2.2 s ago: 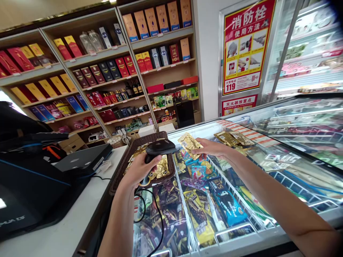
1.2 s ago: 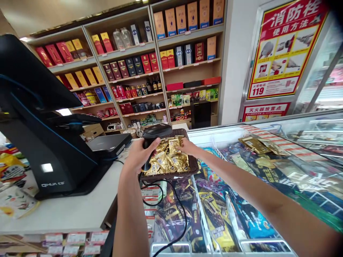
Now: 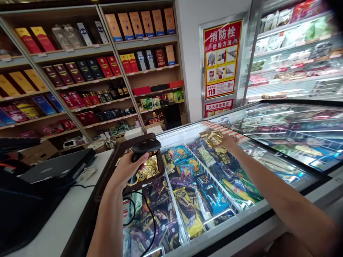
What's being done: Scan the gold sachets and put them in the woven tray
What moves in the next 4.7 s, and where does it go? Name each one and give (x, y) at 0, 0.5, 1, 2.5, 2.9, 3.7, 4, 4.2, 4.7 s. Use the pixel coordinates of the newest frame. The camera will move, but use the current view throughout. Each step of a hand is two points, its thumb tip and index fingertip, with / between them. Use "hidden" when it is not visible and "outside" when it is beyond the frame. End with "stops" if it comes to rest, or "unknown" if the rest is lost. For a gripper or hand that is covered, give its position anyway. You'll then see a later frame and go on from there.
black barcode scanner: (145, 148) (144, 149) (149, 149) (116, 150) (145, 147) (146, 148) (146, 147) (149, 149) (150, 149)
left hand: (151, 154)/(145, 161) (150, 155)/(145, 161) (152, 156)/(148, 161) (122, 154)/(118, 163) (151, 151)/(146, 159) (151, 153)/(145, 161) (151, 154)/(146, 161) (155, 155)/(149, 161) (155, 155)/(149, 162)

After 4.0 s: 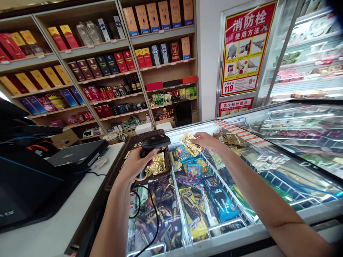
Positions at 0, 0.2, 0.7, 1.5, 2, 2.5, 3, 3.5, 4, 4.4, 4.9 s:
black barcode scanner: (154, 143) (157, 145) (158, 146) (118, 147) (142, 142) (151, 143) (148, 143) (155, 145) (165, 143) stops
gold sachet: (191, 144) (190, 144) (188, 145) (142, 151) hidden hidden hidden hidden hidden hidden hidden
gold sachet: hidden hidden hidden hidden hidden (221, 137) (183, 140) (188, 141) (189, 136) (191, 132) (191, 133)
left hand: (159, 151)/(153, 158) (163, 152)/(157, 158) (163, 152)/(156, 159) (123, 150)/(123, 158) (148, 147)/(144, 153) (158, 149)/(152, 154) (154, 150)/(149, 157) (159, 152)/(155, 157) (170, 146)/(167, 153) (176, 148)/(170, 150) (176, 148)/(169, 151)
right hand: (189, 141)/(192, 142) (189, 141)/(191, 142) (186, 143)/(188, 144) (143, 147)/(145, 147) (210, 138)/(216, 134) (224, 140)/(228, 135) (181, 137)/(180, 138) (187, 137)/(186, 138) (187, 133)/(188, 135) (192, 127)/(191, 130) (191, 129)/(191, 132)

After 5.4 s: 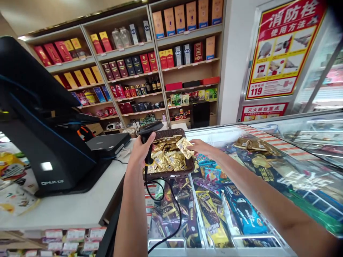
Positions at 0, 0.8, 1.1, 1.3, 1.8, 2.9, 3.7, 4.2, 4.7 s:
black barcode scanner: (149, 131) (172, 131) (178, 132) (179, 132) (180, 134) (200, 146) (193, 146) (163, 132) (161, 131)
gold sachet: hidden hidden (230, 144) (230, 144) (229, 139) (228, 149) (223, 152) (203, 149) (174, 140)
left hand: (157, 133)/(153, 137) (181, 134)/(174, 140) (187, 137)/(178, 142) (188, 136)/(178, 141) (189, 138)/(180, 143) (204, 155)/(196, 162) (198, 155)/(191, 158) (169, 137)/(164, 143) (168, 135)/(164, 142)
right hand: (185, 147)/(186, 146) (238, 140)/(242, 141) (227, 147)/(232, 144) (226, 149)/(234, 144) (227, 134)/(229, 133) (218, 130)/(226, 142) (214, 134)/(225, 143) (202, 138)/(203, 142) (178, 138)/(178, 137)

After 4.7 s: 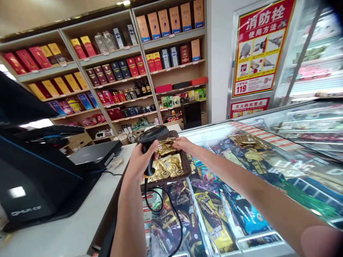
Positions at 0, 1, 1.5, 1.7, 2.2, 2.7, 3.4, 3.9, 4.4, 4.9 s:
black barcode scanner: (152, 137) (171, 137) (172, 138) (173, 139) (180, 145) (190, 152) (188, 151) (188, 151) (144, 141) (157, 140)
gold sachet: hidden (236, 136) (223, 136) (213, 142) (214, 149) (220, 152) (218, 153) (219, 154) (178, 149) hidden
left hand: (160, 142)/(156, 148) (181, 143)/(173, 149) (182, 145)/(174, 151) (181, 145)/(173, 153) (187, 154)/(180, 158) (195, 161)/(185, 168) (194, 160)/(184, 167) (194, 161)/(183, 166) (150, 147)/(147, 153) (166, 145)/(160, 151)
right hand: (172, 142)/(172, 140) (236, 140)/(242, 137) (227, 139)/(229, 133) (217, 139)/(219, 139) (210, 137)/(212, 140) (210, 136)/(215, 142) (209, 136)/(213, 143) (209, 137)/(211, 144) (181, 147)/(180, 143) (186, 142)/(186, 137)

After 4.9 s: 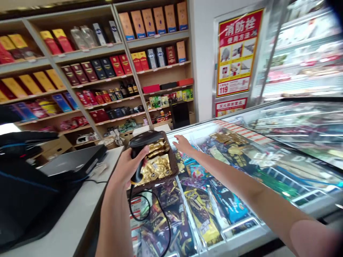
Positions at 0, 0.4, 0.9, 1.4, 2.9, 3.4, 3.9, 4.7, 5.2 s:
black barcode scanner: (143, 143) (162, 142) (167, 143) (166, 144) (122, 147) (158, 143) (163, 144) (164, 144) (170, 146)
gold sachet: hidden (216, 136) (209, 136) (194, 138) (153, 150) hidden hidden hidden hidden
left hand: (152, 147)/(147, 154) (171, 148)/(163, 155) (175, 151)/(168, 156) (172, 154)/(166, 157) (129, 150)/(128, 155) (167, 147)/(161, 153) (172, 150)/(166, 155) (170, 148)/(166, 157) (175, 154)/(169, 160)
right hand: (175, 142)/(174, 138) (219, 140)/(219, 136) (208, 138)/(210, 137) (196, 137)/(200, 138) (157, 153)/(156, 150) (221, 137)/(224, 134) unknown

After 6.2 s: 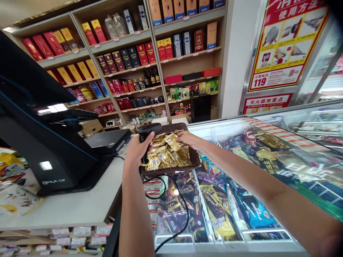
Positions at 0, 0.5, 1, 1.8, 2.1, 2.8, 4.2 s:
black barcode scanner: (147, 131) (164, 127) (179, 130) (185, 130) (190, 131) (190, 132) (220, 132)
gold sachet: hidden hidden (255, 135) (219, 136) (215, 134) (213, 135) hidden
gold sachet: hidden hidden hidden (270, 136) (270, 136) (270, 136) (244, 132)
left hand: (154, 134)/(151, 141) (174, 131)/(167, 138) (189, 134)/(179, 141) (192, 136)/(185, 143) (197, 138)/(190, 145) (196, 139)/(189, 146) (230, 136)/(219, 144)
right hand: (174, 141)/(175, 138) (210, 134)/(210, 131) (255, 139)/(261, 136) (223, 133)/(223, 134) (222, 131)/(221, 129) (219, 133)/(218, 132) (238, 135)/(236, 132)

